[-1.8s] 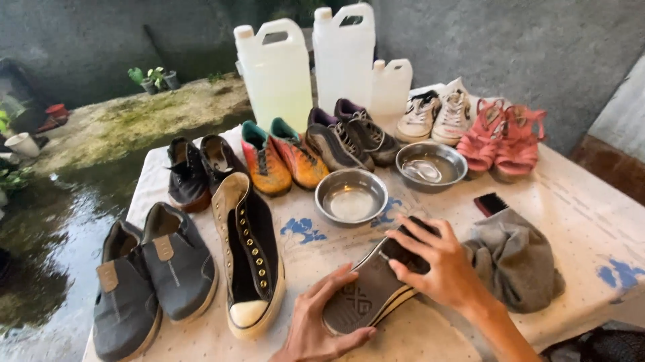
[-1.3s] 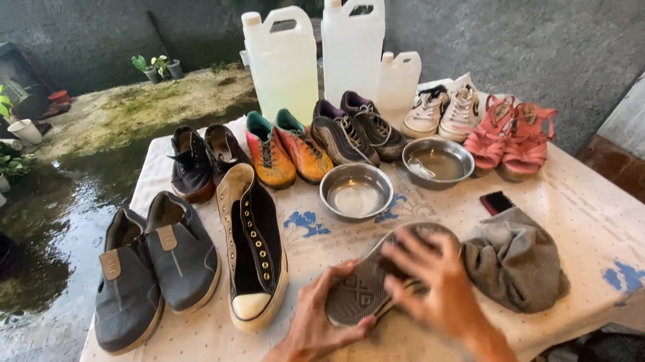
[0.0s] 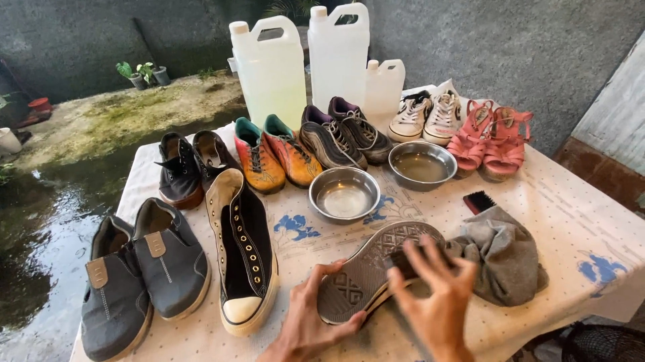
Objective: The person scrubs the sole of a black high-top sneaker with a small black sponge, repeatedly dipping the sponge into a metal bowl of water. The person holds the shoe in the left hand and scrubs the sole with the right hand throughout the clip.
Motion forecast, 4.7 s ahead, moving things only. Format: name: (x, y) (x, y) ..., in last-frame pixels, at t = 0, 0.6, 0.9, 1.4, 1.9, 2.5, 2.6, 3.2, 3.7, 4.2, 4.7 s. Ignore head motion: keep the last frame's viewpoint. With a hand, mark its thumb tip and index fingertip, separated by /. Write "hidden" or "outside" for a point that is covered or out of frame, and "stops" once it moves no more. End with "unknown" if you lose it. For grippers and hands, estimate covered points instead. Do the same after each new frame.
small black scrubbing sponge: (415, 261) (442, 251) (416, 261) (363, 290) (369, 282) (370, 280) (377, 268) (370, 274) (359, 290) (372, 273) (349, 296)
left hand: (365, 317)/(345, 271) (363, 315)/(341, 270) (367, 323)/(343, 270) (360, 328)/(332, 252) (361, 328)/(321, 245) (365, 331)/(316, 243) (366, 332)/(312, 244) (365, 329)/(310, 246) (361, 330)/(308, 244) (364, 339)/(314, 244) (351, 335)/(335, 255)
right hand: (390, 277)/(405, 247) (407, 263)/(426, 233) (388, 274)/(396, 246) (350, 310)/(351, 275) (351, 298)/(357, 260) (351, 290)/(357, 252) (356, 280)/(362, 247) (348, 287)/(351, 251) (339, 299)/(345, 258) (355, 287)/(355, 254) (333, 308)/(334, 271)

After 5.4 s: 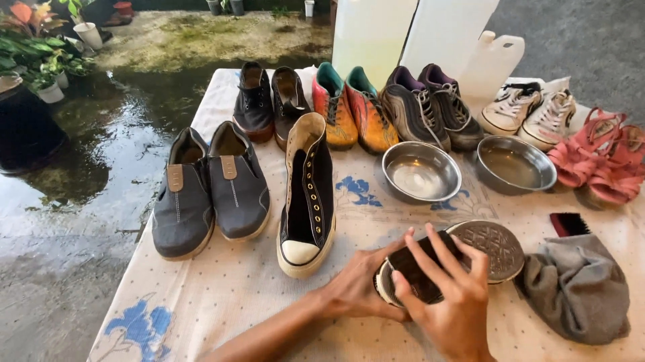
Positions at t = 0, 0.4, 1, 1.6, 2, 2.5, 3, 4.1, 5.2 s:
small black scrubbing sponge: (424, 266) (415, 284) (408, 283) (411, 270) (408, 269) (414, 271) (436, 279) (436, 289) (397, 270)
left hand: (406, 313)/(413, 230) (407, 311)/(419, 237) (408, 311)/(416, 254) (410, 314)/(413, 255) (412, 313)/(414, 256) (410, 309)/(414, 234) (410, 313)/(413, 230) (413, 311)/(414, 230) (410, 303)/(405, 283)
right hand: (394, 279)/(405, 243) (398, 297)/(400, 262) (394, 319)/(380, 271) (400, 313)/(384, 262) (395, 307)/(383, 262) (401, 304)/(395, 259) (412, 293)/(423, 263) (398, 299)/(422, 273) (372, 293)/(390, 248)

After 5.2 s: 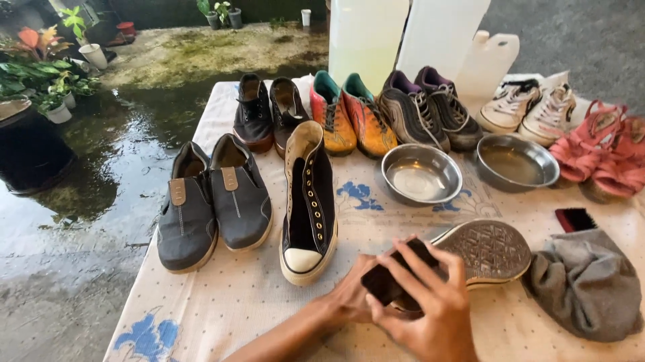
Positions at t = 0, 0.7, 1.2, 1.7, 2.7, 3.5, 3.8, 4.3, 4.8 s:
small black scrubbing sponge: (399, 270) (397, 254) (417, 258) (418, 270) (414, 253) (417, 273) (417, 273) (443, 261) (433, 281)
left hand: (414, 303)/(409, 283) (415, 307)/(411, 259) (420, 318)/(414, 275) (413, 310)/(419, 247) (418, 313)/(413, 273) (413, 307)/(416, 238) (412, 311)/(412, 227) (421, 320)/(416, 226) (419, 322)/(411, 225)
right hand: (375, 295)/(391, 248) (371, 279)/(378, 236) (391, 281)/(397, 241) (396, 291)/(398, 248) (395, 286)/(390, 245) (402, 295)/(404, 256) (397, 294)/(404, 256) (419, 269)/(430, 237) (416, 291)/(423, 257)

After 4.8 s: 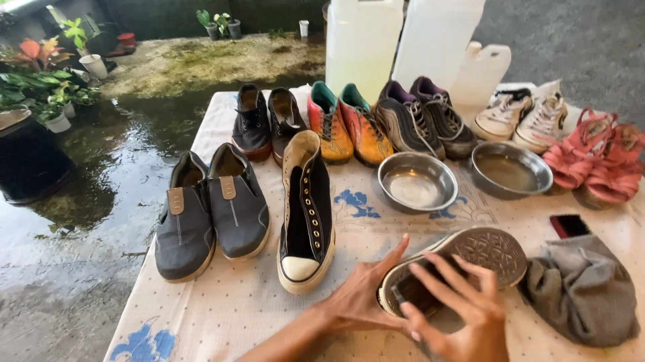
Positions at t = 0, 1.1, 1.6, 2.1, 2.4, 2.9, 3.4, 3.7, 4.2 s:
small black scrubbing sponge: (430, 288) (432, 269) (415, 285) (426, 282) (440, 281) (417, 294) (434, 301) (439, 302) (483, 280)
left hand: (416, 330)/(407, 232) (411, 329)/(401, 231) (410, 315)/(407, 242) (404, 317)/(405, 235) (414, 335)/(404, 232) (401, 318)/(404, 233) (413, 334)/(407, 234) stops
right hand: (413, 298)/(420, 264) (403, 287)/(413, 248) (393, 304)/(394, 265) (397, 295)/(411, 260) (401, 295)/(425, 258) (390, 312)/(405, 272) (415, 311)/(426, 280) (419, 315)/(435, 283) (447, 298)/(470, 267)

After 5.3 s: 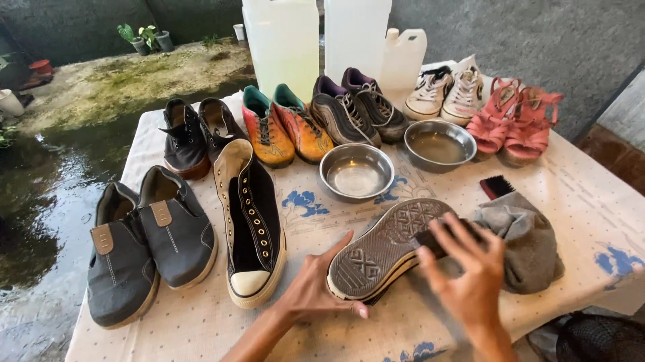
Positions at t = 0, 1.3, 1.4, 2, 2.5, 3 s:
black high-top sneaker with brown patterned sole: (389, 248) (378, 258) (380, 254) (375, 257) stops
small black scrubbing sponge: (445, 238) (414, 242) (433, 229) (403, 238) (420, 225) (401, 241)
left hand: (367, 312)/(348, 227) (356, 321)/(337, 226) (358, 322)/(337, 220) (360, 317)/(344, 223) (363, 321)/(343, 224) (362, 321)/(340, 223)
right hand: (415, 252)/(428, 225) (396, 260)/(402, 223) (414, 242)/(421, 212) (380, 248)/(384, 216) (397, 232)/(406, 203) (377, 253)/(381, 219)

